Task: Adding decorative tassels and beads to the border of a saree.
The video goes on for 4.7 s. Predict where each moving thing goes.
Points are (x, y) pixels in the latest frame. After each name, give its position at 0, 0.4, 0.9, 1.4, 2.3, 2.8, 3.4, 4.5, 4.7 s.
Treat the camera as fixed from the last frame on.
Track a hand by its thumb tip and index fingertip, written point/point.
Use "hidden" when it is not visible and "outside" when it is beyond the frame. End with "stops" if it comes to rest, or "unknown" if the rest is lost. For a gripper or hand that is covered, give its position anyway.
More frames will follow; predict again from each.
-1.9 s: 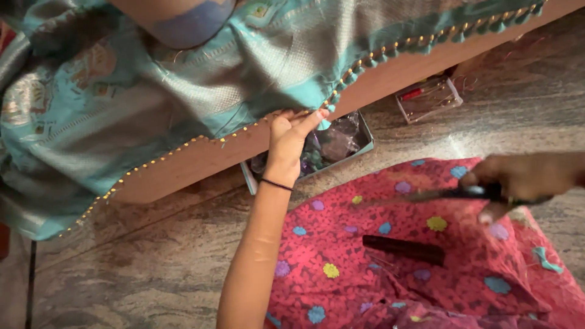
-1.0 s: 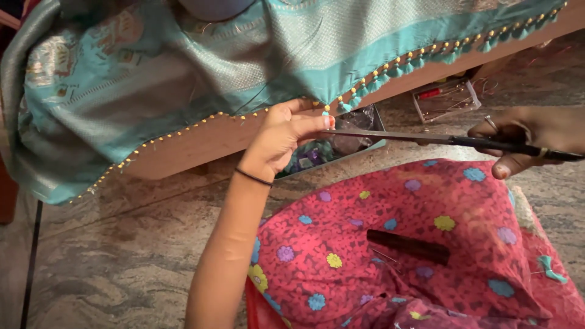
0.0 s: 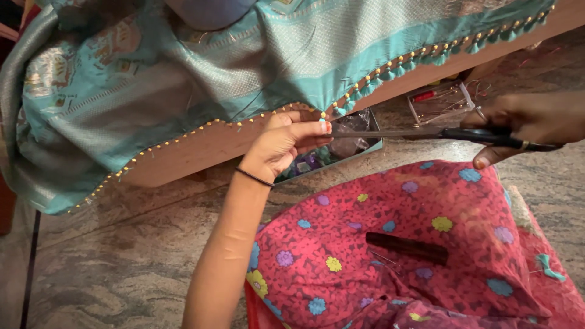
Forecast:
black-handled scissors: (448, 134) (448, 140) (443, 139) (454, 148) (444, 139) (463, 184) (427, 328) (423, 307) (423, 307)
dark brown comb: (407, 248) (407, 248) (407, 248) (407, 248) (407, 248) (407, 248) (407, 248) (373, 237) (394, 238)
left hand: (322, 127)/(324, 121) (323, 129)/(321, 121) (322, 129)/(322, 123) (322, 131)/(323, 126) (325, 130)/(329, 125) (326, 128)/(328, 115) (314, 124)/(312, 117) (360, 222)/(362, 215) (399, 218)/(402, 214)
right hand: (480, 165)/(488, 144) (473, 173)/(477, 155) (466, 173)/(481, 152) (479, 181)/(476, 166) (465, 174)/(487, 154) (485, 213)/(468, 187) outside (580, 294)/(584, 294) (578, 291)/(584, 287)

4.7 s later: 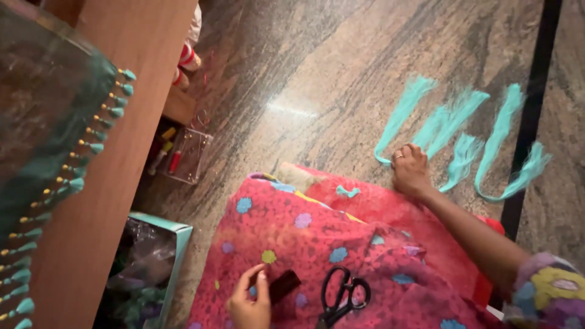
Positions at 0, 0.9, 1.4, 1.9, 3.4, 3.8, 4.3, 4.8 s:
dark brown comb: (277, 289) (281, 300) stops
thick turquoise thread bundle: (431, 133) (308, 211) outside outside outside outside outside outside
left hand: (261, 273)/(260, 265) (293, 251)/(307, 253) outside outside outside outside outside outside
right hand: (395, 162)/(394, 156) (332, 161)/(319, 165) (270, 288)/(277, 288) (259, 297)/(262, 297) (305, 273)/(303, 274) outside outside (299, 292)/(302, 296)

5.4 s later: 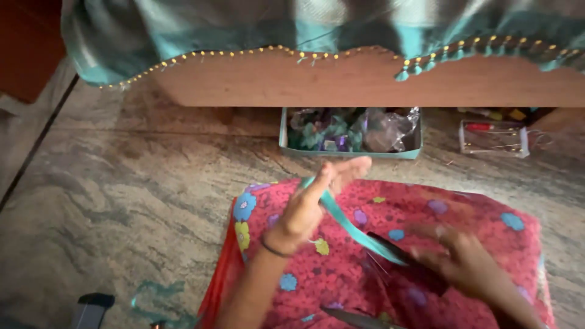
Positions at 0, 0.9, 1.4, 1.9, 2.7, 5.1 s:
thick turquoise thread bundle: (338, 215) (361, 176) (346, 162) (347, 163) (366, 177) hidden
thin turquoise thread bundle: hidden hidden (386, 161) (395, 189) (403, 199) outside
left hand: (320, 162)/(358, 157) (372, 106)/(396, 83) (361, 96)/(387, 102) (354, 118)/(384, 134) (411, 163)/(416, 158) unknown
right hand: (413, 251)/(409, 231) (367, 172)/(365, 163) (377, 162)/(372, 138) (393, 191)/(383, 199) (401, 209)/(387, 201) (572, 308)/(562, 312)

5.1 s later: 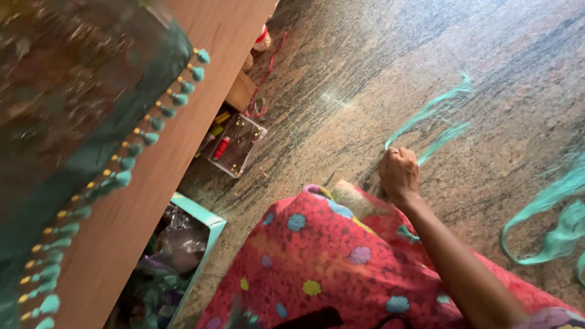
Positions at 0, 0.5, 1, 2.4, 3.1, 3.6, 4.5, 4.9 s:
thick turquoise thread bundle: hidden (231, 291) outside outside (286, 315) (232, 320) outside outside
thin turquoise thread bundle: (411, 128) (375, 129) stops
long metal needle: hidden hidden hidden hidden hidden hidden outside (251, 229)
right hand: (387, 152)/(389, 158) outside/(231, 327) outside outside (248, 150)/(249, 149) (186, 138)/(180, 134) outside (263, 225)/(258, 221)

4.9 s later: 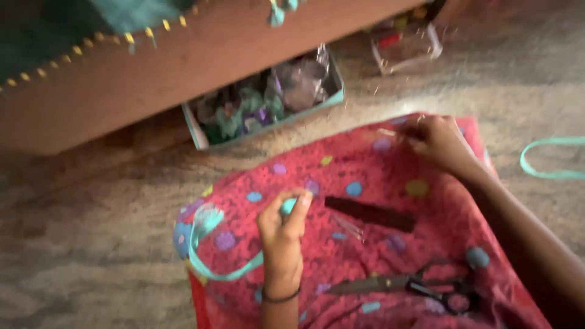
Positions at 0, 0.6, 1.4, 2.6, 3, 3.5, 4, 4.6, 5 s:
thick turquoise thread bundle: (233, 274) (231, 267) (236, 269) (236, 273) (238, 271) (240, 271) (243, 276) stops
long metal needle: (389, 133) hidden hidden (347, 202) (358, 216) (359, 214) (359, 214) (344, 211) (355, 224)
left hand: (307, 198)/(307, 195) (303, 206)/(306, 203) (340, 205)/(338, 206) (318, 209)/(321, 208) (330, 218)/(331, 216) (332, 213)/(333, 213) (330, 207)/(338, 208) (324, 205)/(333, 205) (332, 208)/(336, 206)
right hand: (405, 139)/(401, 133) (368, 231)/(362, 230) (371, 228)/(371, 217) (360, 208)/(356, 199) (358, 216)/(361, 219) (359, 218)/(363, 222) (356, 215)/(357, 220) (350, 216)/(348, 210) (347, 209)/(341, 200)

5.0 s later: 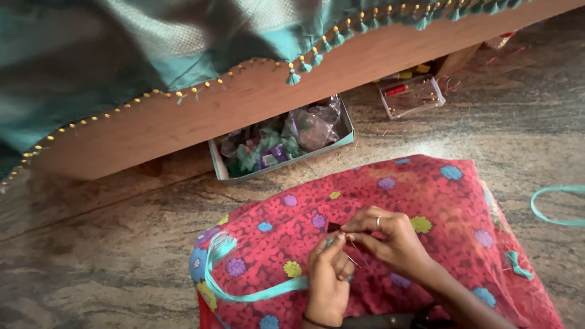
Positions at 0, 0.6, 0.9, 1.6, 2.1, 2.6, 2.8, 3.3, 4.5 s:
long metal needle: (358, 251) hidden hidden hidden (369, 266) (359, 238) (355, 228) (349, 234) (334, 245)
left hand: (338, 236)/(342, 235) (323, 231)/(336, 235) (354, 249)/(348, 229) (345, 231)/(349, 234) (362, 252)/(352, 237) (351, 231)/(348, 232) (340, 220)/(341, 218) (340, 234)/(334, 229) (317, 247)/(299, 245)
right hand: (350, 237)/(345, 228) (352, 232)/(351, 230) (356, 232)/(353, 236) (357, 239)/(351, 232) (360, 241)/(358, 241) (362, 230)/(357, 229) (362, 237)/(355, 242) (357, 239)/(352, 234) (339, 249)/(340, 243)

